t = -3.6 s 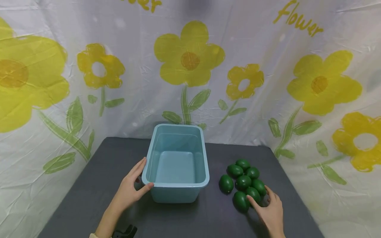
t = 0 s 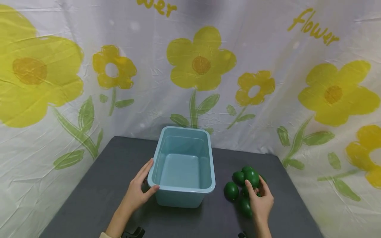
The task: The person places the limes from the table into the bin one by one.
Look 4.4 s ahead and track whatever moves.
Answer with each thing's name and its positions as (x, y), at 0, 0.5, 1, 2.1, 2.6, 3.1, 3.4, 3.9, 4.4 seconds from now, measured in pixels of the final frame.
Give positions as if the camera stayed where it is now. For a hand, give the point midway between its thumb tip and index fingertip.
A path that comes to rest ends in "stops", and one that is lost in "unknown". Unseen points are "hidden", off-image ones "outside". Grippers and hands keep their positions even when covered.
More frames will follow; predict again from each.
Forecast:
green lime: (251, 178) (244, 174) (236, 168) (219, 164) (210, 159) (198, 168) (188, 173) (170, 184) (170, 184)
right hand: (248, 176) (241, 172) (234, 168) (216, 161) (206, 156) (201, 153) (203, 155) (211, 160) (222, 164)

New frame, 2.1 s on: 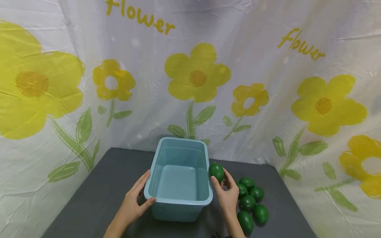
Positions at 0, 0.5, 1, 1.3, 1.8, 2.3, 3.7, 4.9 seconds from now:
green lime: (216, 173) (207, 167) (195, 176) (185, 181) (167, 191) stops
right hand: (213, 171) (203, 166) (198, 163) (201, 165) (208, 170) (220, 174) (228, 202) (227, 202)

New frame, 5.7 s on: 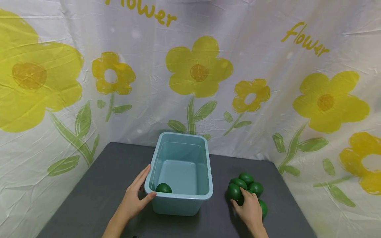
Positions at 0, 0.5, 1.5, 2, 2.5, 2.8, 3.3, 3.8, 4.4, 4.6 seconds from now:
green lime: (234, 192) (234, 189) (237, 180) (235, 174) (233, 167) (230, 164) (222, 160) (216, 157) (193, 179) (193, 179)
right hand: (232, 193) (231, 191) (235, 182) (232, 177) (229, 172) (225, 168) (215, 164) (206, 162) (204, 156) (205, 158)

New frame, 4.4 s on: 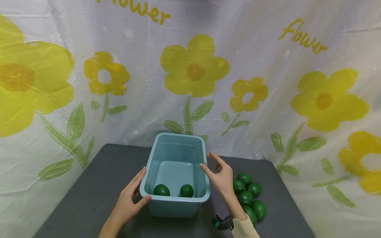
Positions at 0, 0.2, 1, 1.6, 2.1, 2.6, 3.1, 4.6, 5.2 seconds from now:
green lime: (250, 216) (250, 216) (250, 216) (250, 216) (250, 216) (250, 216) (250, 216) (246, 212) (250, 206)
right hand: (201, 158) (202, 159) (218, 169) (231, 182) (244, 193) (253, 205) (256, 213) (247, 213) (249, 207)

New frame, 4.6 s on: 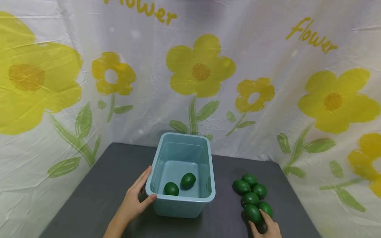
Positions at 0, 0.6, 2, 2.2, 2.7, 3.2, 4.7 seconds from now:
green lime: (252, 214) (256, 207) (241, 182) (238, 179) (232, 173) (227, 169) (201, 159)
right hand: (252, 215) (254, 208) (240, 181) (236, 179) (231, 173) (227, 169) (202, 158)

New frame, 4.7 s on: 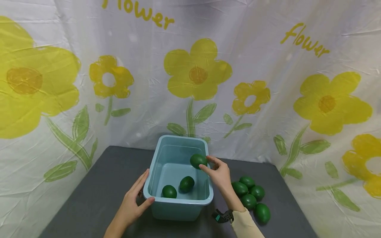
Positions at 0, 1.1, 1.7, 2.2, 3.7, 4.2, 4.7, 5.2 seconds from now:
green lime: (198, 161) (170, 169) stops
right hand: (200, 160) (214, 164) (225, 173) (232, 177) (255, 203) (256, 208) (261, 213) (261, 211)

